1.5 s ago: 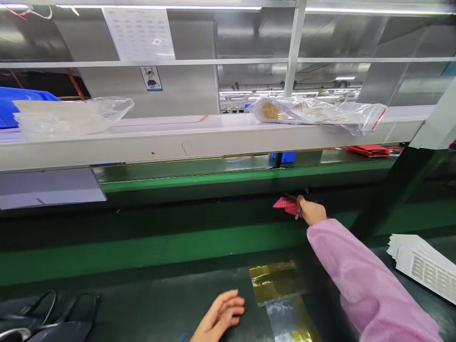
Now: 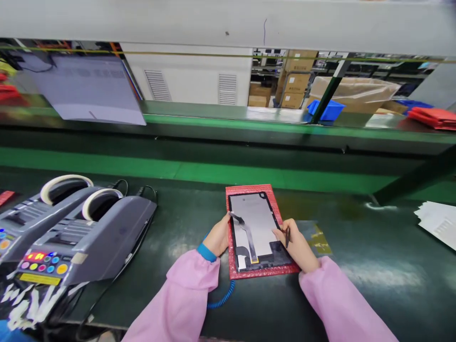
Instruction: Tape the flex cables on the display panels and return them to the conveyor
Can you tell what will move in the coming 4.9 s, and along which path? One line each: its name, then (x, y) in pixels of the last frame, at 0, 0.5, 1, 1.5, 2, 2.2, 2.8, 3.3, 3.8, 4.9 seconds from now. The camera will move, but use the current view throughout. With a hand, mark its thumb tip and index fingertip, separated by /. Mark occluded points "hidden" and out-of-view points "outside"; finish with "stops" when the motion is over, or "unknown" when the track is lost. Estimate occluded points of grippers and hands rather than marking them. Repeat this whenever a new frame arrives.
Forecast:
black tweezers: (287, 237) (352, 245) (345, 255) (343, 251) (330, 262) (303, 263) (294, 267) (293, 267) (293, 267) (299, 277)
small yellow tape piece: hidden hidden (313, 240) (313, 240) (297, 254) (270, 260) (264, 266) stops
left hand: (237, 210)/(247, 217) (233, 227)/(236, 213) (271, 275)/(286, 257) (272, 276)/(287, 258) (258, 253)/(273, 254) (239, 257)/(257, 259) (244, 263)/(261, 269) (243, 262)/(260, 267) (243, 261)/(261, 267) (246, 246)/(252, 238)
right hand: (273, 230)/(287, 232) (338, 232)/(340, 236) (321, 239)/(330, 251) (319, 238)/(329, 251) (310, 249)/(322, 264) (284, 254)/(294, 265) (272, 261)/(282, 270) (271, 261)/(281, 269) (270, 261)/(280, 268) (289, 274)/(283, 275)

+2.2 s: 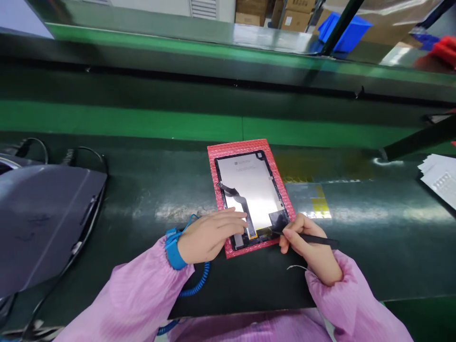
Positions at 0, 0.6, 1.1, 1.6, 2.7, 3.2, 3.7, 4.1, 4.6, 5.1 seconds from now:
black tweezers: (306, 237) (294, 241) (294, 242) (293, 242) (306, 260) (311, 246) (316, 233) (320, 221) (273, 196) (253, 193)
small yellow tape piece: (264, 232) (255, 236) stops
white tape strip: hidden hidden hidden hidden hidden hidden (170, 279) (270, 220) (246, 206) (235, 197)
left hand: (227, 235)/(250, 236) (233, 241)/(254, 245) (232, 239)/(252, 242) (232, 238)/(253, 241) (234, 220)/(242, 209) outside (116, 322)/(144, 304) (234, 261)/(239, 234) (227, 208)/(238, 193) (225, 206)/(235, 193)
right hand: (283, 229)/(293, 238) (268, 236)/(278, 243) (267, 236)/(277, 243) (265, 236)/(276, 242) (293, 257)/(283, 254) unknown

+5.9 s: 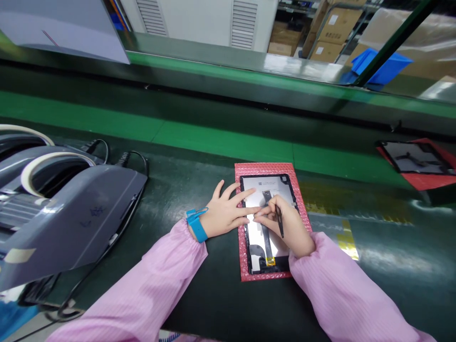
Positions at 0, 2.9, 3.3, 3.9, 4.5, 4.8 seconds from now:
display panel with flex cable: (415, 157) (365, 147) (358, 145) outside (252, 211) (247, 208)
red bubble wrap sleeve: (420, 165) (378, 152) (375, 152) (350, 173) (245, 234) (237, 221)
black tweezers: (279, 218) hidden (334, 150) hidden (347, 269) (355, 257)
gray electric tape dispenser: (57, 217) hidden (101, 179) stops
right hand: (255, 217)/(272, 216) (345, 167)/(345, 159) (343, 150)/(345, 142) unknown

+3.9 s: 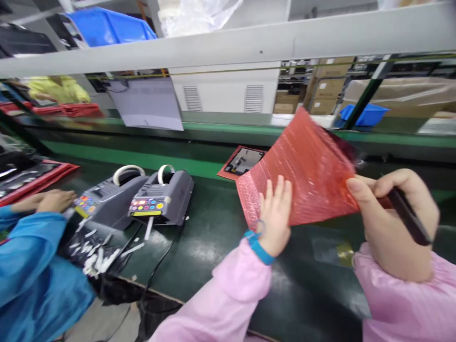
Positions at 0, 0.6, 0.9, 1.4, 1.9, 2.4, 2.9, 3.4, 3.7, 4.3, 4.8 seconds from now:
display panel with flex cable: (335, 149) (261, 217) (257, 216) stops
red bubble wrap sleeve: (299, 176) (257, 234) (250, 226) stops
black tweezers: (403, 211) (348, 271) (350, 255) (358, 251) (364, 256) (316, 262) (284, 260) (281, 263) (282, 262) (281, 260) (284, 266)
small yellow tape piece: hidden hidden hidden (330, 244) (325, 239) (285, 249) (261, 249) (259, 251) stops
left hand: (284, 217)/(295, 184) (249, 225)/(243, 213) (251, 241)/(256, 216) (320, 276)/(327, 259) (322, 281)/(331, 262) (241, 259)/(245, 239) (240, 265)/(248, 251) (240, 261)/(249, 251) (240, 260)/(249, 251) (241, 261)/(249, 252) (242, 262)/(254, 253)
right hand: (353, 186)/(375, 201) (326, 259)/(331, 260) (333, 244)/(327, 240) (335, 237)/(344, 249) (343, 239)/(353, 253) (297, 246)/(306, 262) (271, 247)/(277, 260) (267, 250)/(274, 262) (267, 249)/(273, 260) (267, 247)/(273, 259) (266, 253)/(274, 262)

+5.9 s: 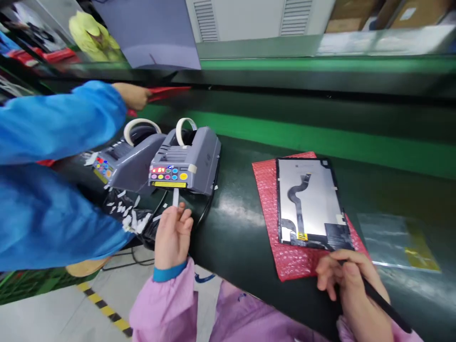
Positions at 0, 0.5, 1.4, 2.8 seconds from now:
display panel with flex cable: (311, 203) (311, 203) (311, 203) (350, 108)
red bubble wrap sleeve: (303, 217) (303, 217) (303, 217) (322, 117)
black tweezers: (374, 294) (371, 252) (316, 195) (368, 120)
white tape strip: (176, 198) (317, 238) (292, 193) hidden
left hand: (175, 204)/(174, 212) (301, 258)/(310, 252) (289, 230)/(298, 223) (270, 224)/(278, 206)
right hand: (345, 262)/(334, 257) (319, 240)/(355, 246) (292, 191)/(311, 194) (352, 103)/(369, 117)

